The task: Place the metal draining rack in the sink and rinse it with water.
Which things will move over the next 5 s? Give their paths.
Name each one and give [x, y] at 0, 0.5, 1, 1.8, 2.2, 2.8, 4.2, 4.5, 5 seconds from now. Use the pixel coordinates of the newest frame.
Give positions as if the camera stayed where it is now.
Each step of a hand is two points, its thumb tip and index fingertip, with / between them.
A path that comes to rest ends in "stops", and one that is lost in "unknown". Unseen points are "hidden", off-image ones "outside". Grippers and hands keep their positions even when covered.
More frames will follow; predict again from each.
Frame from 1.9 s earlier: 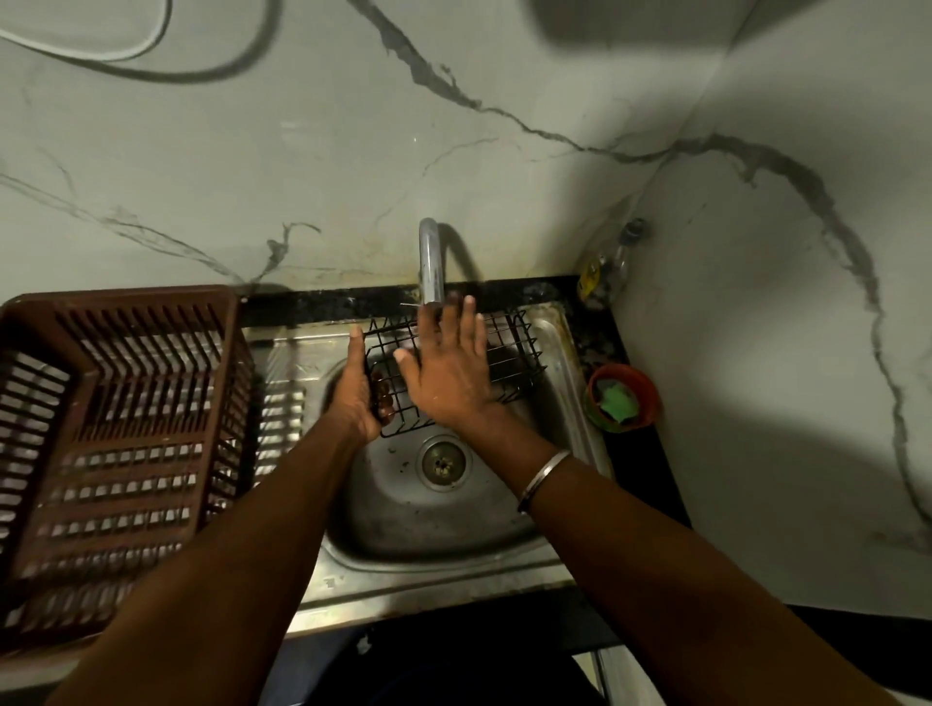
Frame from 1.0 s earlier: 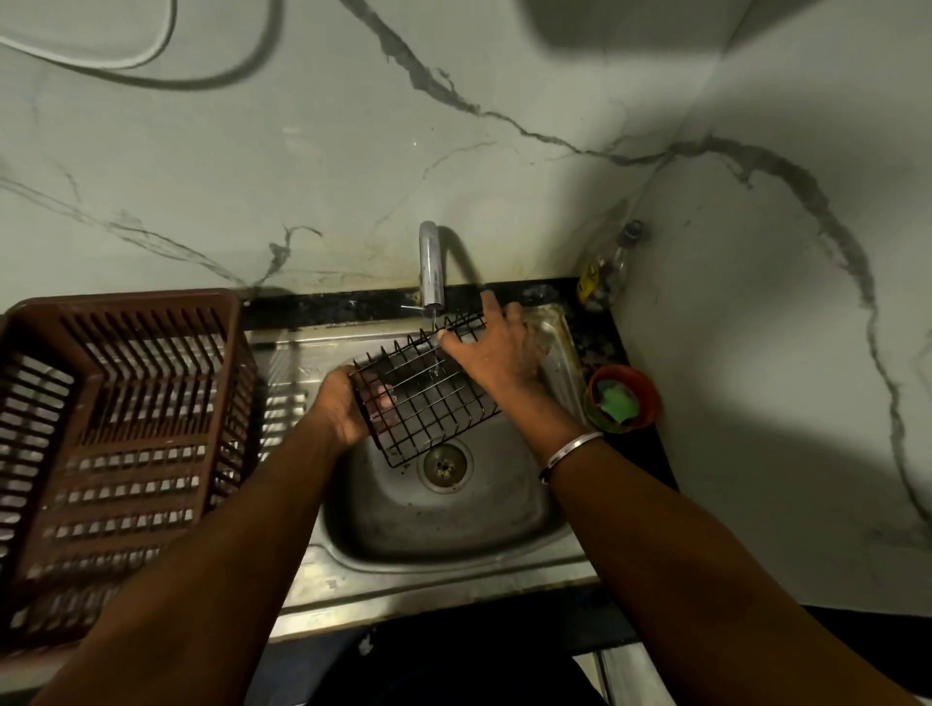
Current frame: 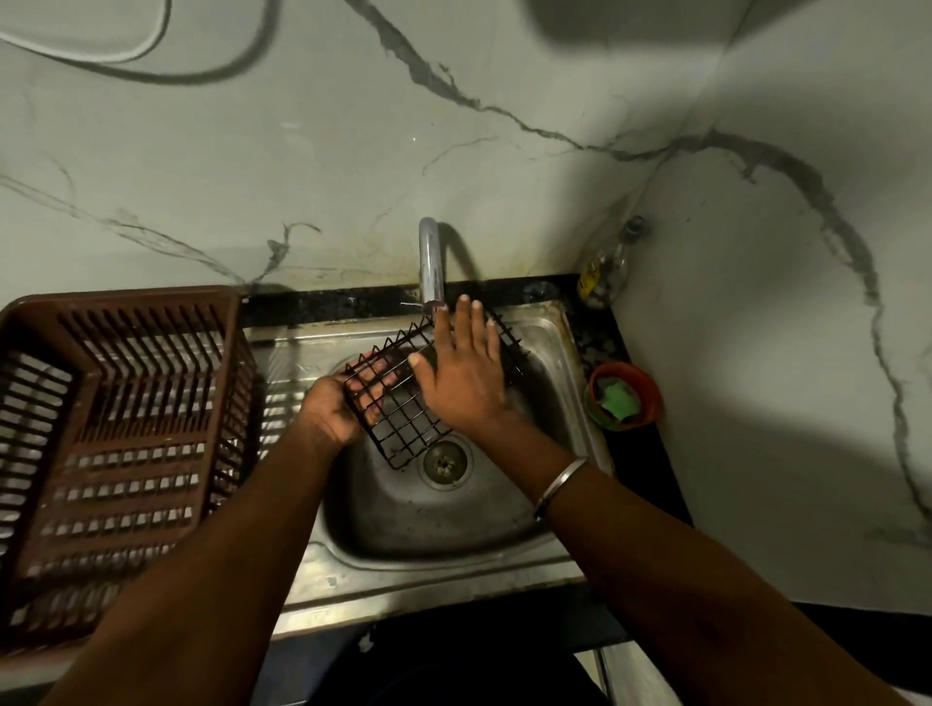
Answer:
black wire draining rack: [431, 383] [431, 374] [425, 376] [411, 384] [405, 378] [414, 381] [464, 353] [464, 350] [459, 344]
left hand: [354, 381]/[375, 362] [356, 374]/[379, 365] [342, 382]/[366, 370] [331, 401]/[358, 382] [328, 404]/[346, 379] [338, 404]/[357, 378] [378, 344]/[407, 335] [383, 344]/[414, 338] [375, 346]/[407, 330]
right hand: [415, 354]/[445, 305] [400, 347]/[432, 296] [407, 345]/[431, 296] [405, 352]/[432, 305] [407, 372]/[428, 320] [390, 391]/[416, 333] [404, 363]/[430, 312] [404, 393]/[417, 342] [420, 401]/[444, 352]

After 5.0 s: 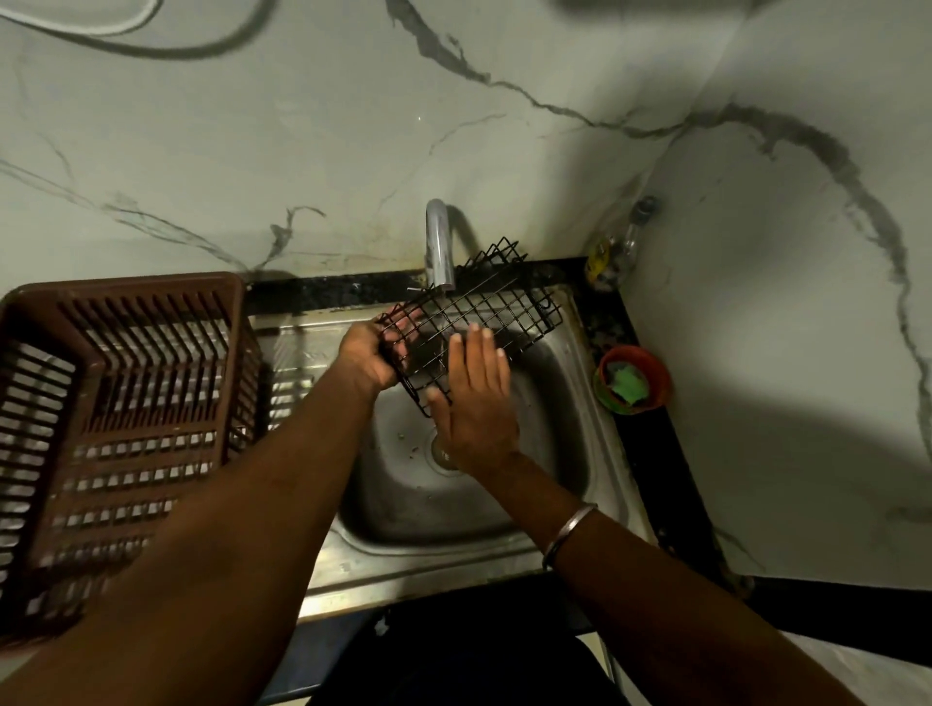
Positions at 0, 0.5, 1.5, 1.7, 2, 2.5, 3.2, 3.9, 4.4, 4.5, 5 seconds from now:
black wire draining rack: [467, 329] [446, 332] [446, 358] [448, 364] [457, 368] [437, 371] [424, 358] [406, 334] [400, 340] [402, 347] [416, 356]
left hand: [382, 332]/[414, 315] [365, 358]/[389, 340] [389, 396]/[391, 374] [407, 425]/[420, 405] [406, 420]/[414, 398] [427, 359]/[410, 357] [418, 353]/[407, 355] [407, 336]/[404, 348] [397, 347]/[394, 354] [401, 353]/[400, 360] [419, 367]/[401, 369]
right hand: [432, 386]/[455, 337] [410, 384]/[431, 333] [464, 321]/[522, 300] [469, 322]/[517, 294] [459, 328]/[495, 281] [428, 335]/[450, 282] [414, 372]/[428, 316] [429, 398]/[437, 343] [448, 383]/[467, 328] [436, 386]/[451, 329] [427, 333]/[452, 294]

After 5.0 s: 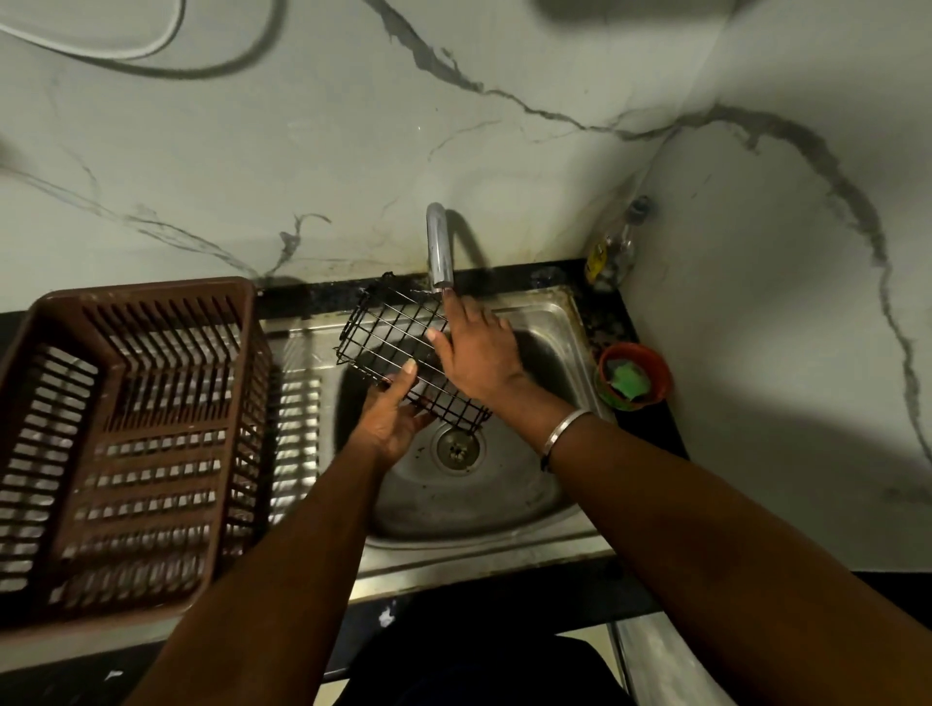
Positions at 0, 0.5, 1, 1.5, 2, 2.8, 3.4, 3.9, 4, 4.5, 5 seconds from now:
black wire draining rack: [418, 354] [439, 365] [467, 356] [460, 354] [460, 341] [442, 351] [417, 353] [427, 349] [436, 348] [471, 342] [453, 377]
left hand: [419, 363]/[404, 368] [394, 360]/[422, 372] [425, 328]/[418, 347] [416, 333]/[404, 337] [417, 322]/[407, 329] [394, 323]/[400, 352] [370, 331]/[385, 362] [376, 327]/[388, 353] [386, 322]/[398, 347] [437, 300]/[424, 312] [419, 298]/[409, 322]
right hand: [427, 330]/[451, 293] [419, 342]/[452, 343] [444, 372]/[474, 350] [417, 366]/[438, 316] [417, 340]/[435, 300] [456, 327]/[470, 301] [419, 332]/[439, 304] [431, 324]/[448, 296] [412, 340]/[427, 301] [425, 312]/[443, 291] [434, 290]/[442, 305]

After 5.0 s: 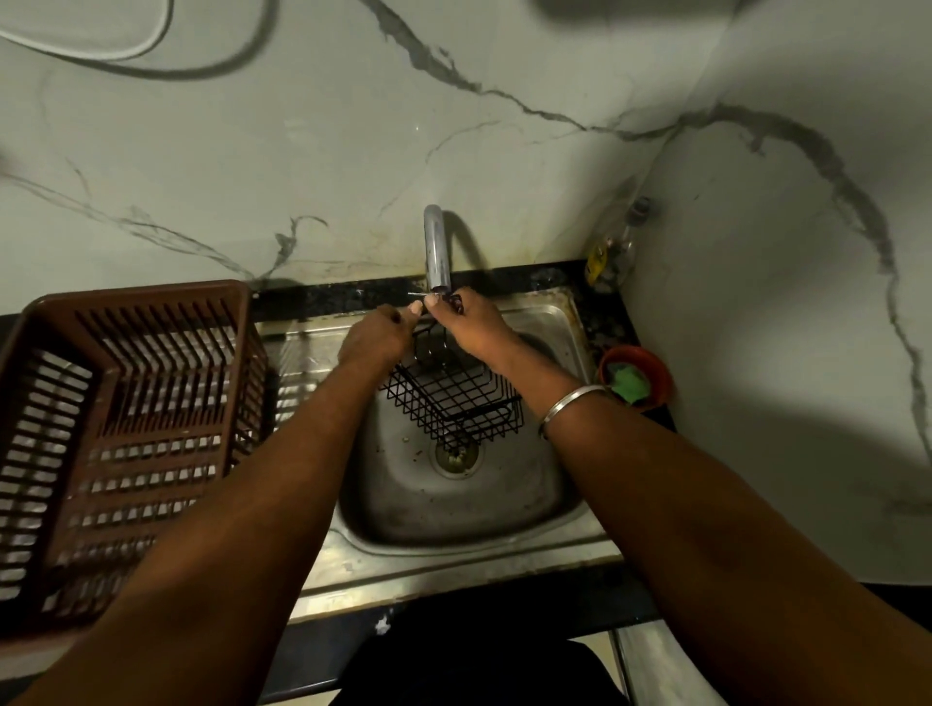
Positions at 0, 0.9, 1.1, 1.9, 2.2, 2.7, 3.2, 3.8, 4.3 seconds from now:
black wire draining rack: [453, 381] [446, 388] [447, 381] [448, 382] [439, 386] [437, 396] [444, 386] [444, 373] [447, 360]
left hand: [418, 302]/[408, 326] [419, 290]/[414, 324] [428, 294]/[429, 321] [432, 295]/[448, 314] [421, 287]/[442, 304] [431, 294]/[448, 306] [441, 300]/[436, 331] [444, 301]/[437, 329] [446, 295]/[431, 316]
right hand: [433, 294]/[441, 309] [433, 300]/[446, 309] [453, 292]/[463, 324] [441, 288]/[445, 310] [417, 288]/[426, 305] [432, 307]/[433, 301] [445, 289]/[445, 298] [456, 293]/[462, 305] [462, 281]/[485, 299]

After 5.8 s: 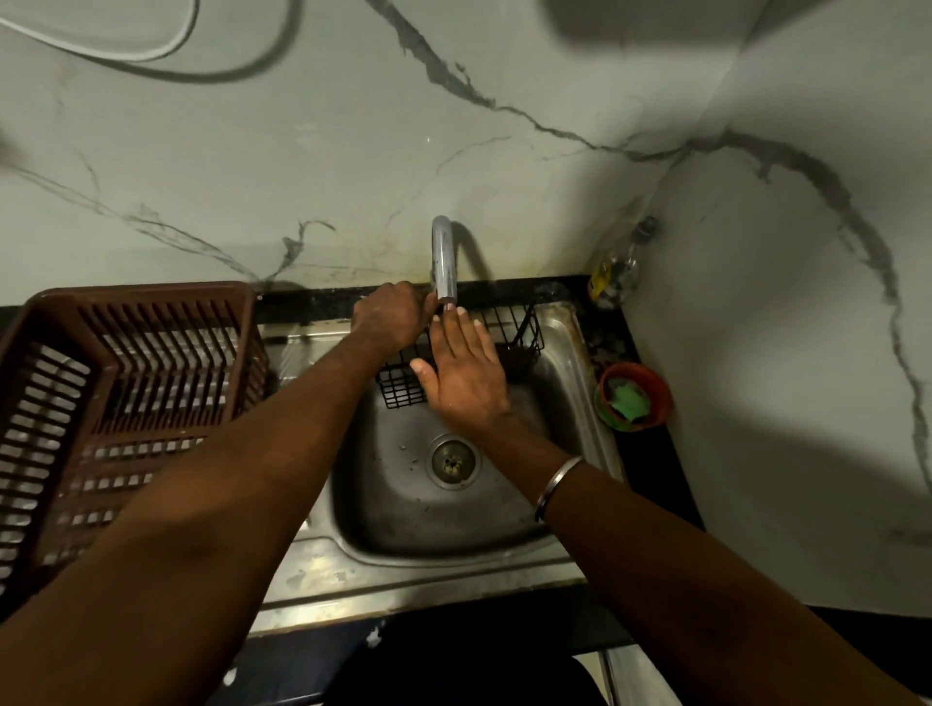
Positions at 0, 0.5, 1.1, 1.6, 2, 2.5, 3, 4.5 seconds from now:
black wire draining rack: [456, 355] [456, 359] [470, 361] [455, 367] [439, 366] [439, 384] [429, 393] [419, 399]
left hand: [441, 291]/[418, 306] [444, 291]/[418, 312] [458, 310]/[443, 323] [433, 298]/[441, 313] [438, 301]/[441, 317] [447, 306]/[452, 319] [425, 296]/[431, 318] [400, 313]/[414, 337]
right hand: [425, 355]/[444, 318] [405, 370]/[443, 313] [411, 372]/[431, 328] [432, 343]/[448, 311] [434, 331]/[439, 306] [458, 312]/[450, 322] [421, 318]/[435, 306] [453, 283]/[424, 293]

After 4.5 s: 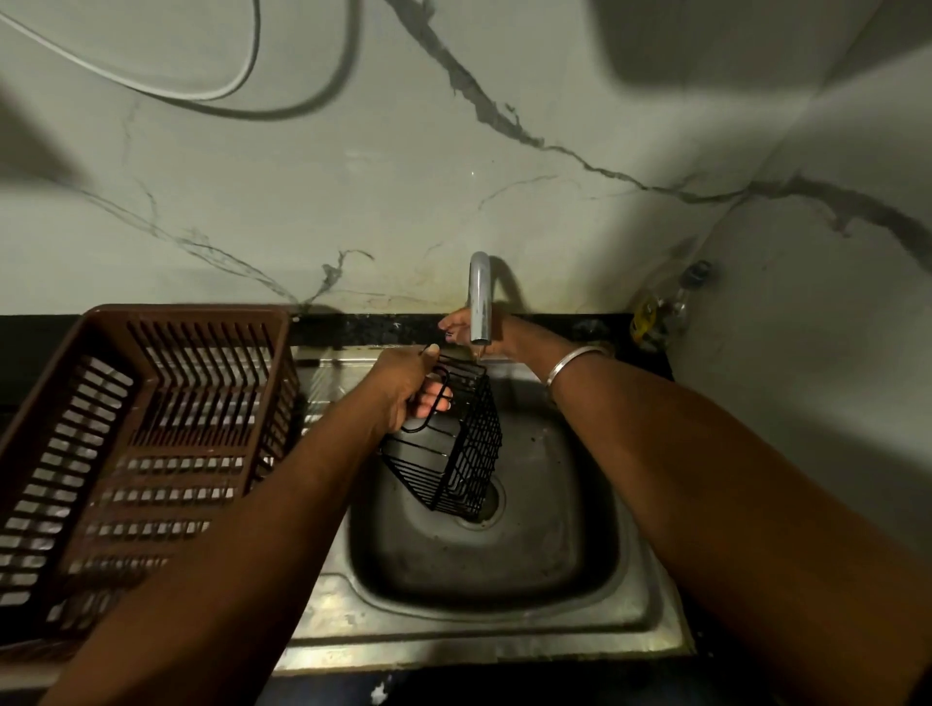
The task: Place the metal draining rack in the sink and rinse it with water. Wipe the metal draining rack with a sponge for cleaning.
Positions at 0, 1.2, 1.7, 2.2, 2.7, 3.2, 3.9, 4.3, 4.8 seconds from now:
black wire draining rack: [444, 440] [501, 468] [493, 442] [503, 445] [551, 448] [560, 452] [558, 457] [544, 452] [555, 453]
green sponge: [672, 458] [672, 458] [672, 458] [672, 458] [672, 458] [664, 458] [677, 427] [684, 408] [540, 438]
left hand: [431, 349]/[444, 374] [497, 360]/[537, 401] [422, 401]/[419, 399] [432, 430]/[438, 440] [469, 451]/[495, 467] [486, 452]/[502, 457] [485, 452]/[493, 455] [468, 450]/[482, 457] [482, 441]/[489, 446]
right hand: [488, 319]/[457, 326] [477, 443]/[518, 394] [556, 421]/[563, 416] [594, 440]/[582, 426] [666, 439]/[658, 437] [666, 425]/[656, 454] [652, 404]/[644, 424] [671, 414]/[681, 408] [552, 435]/[545, 428]

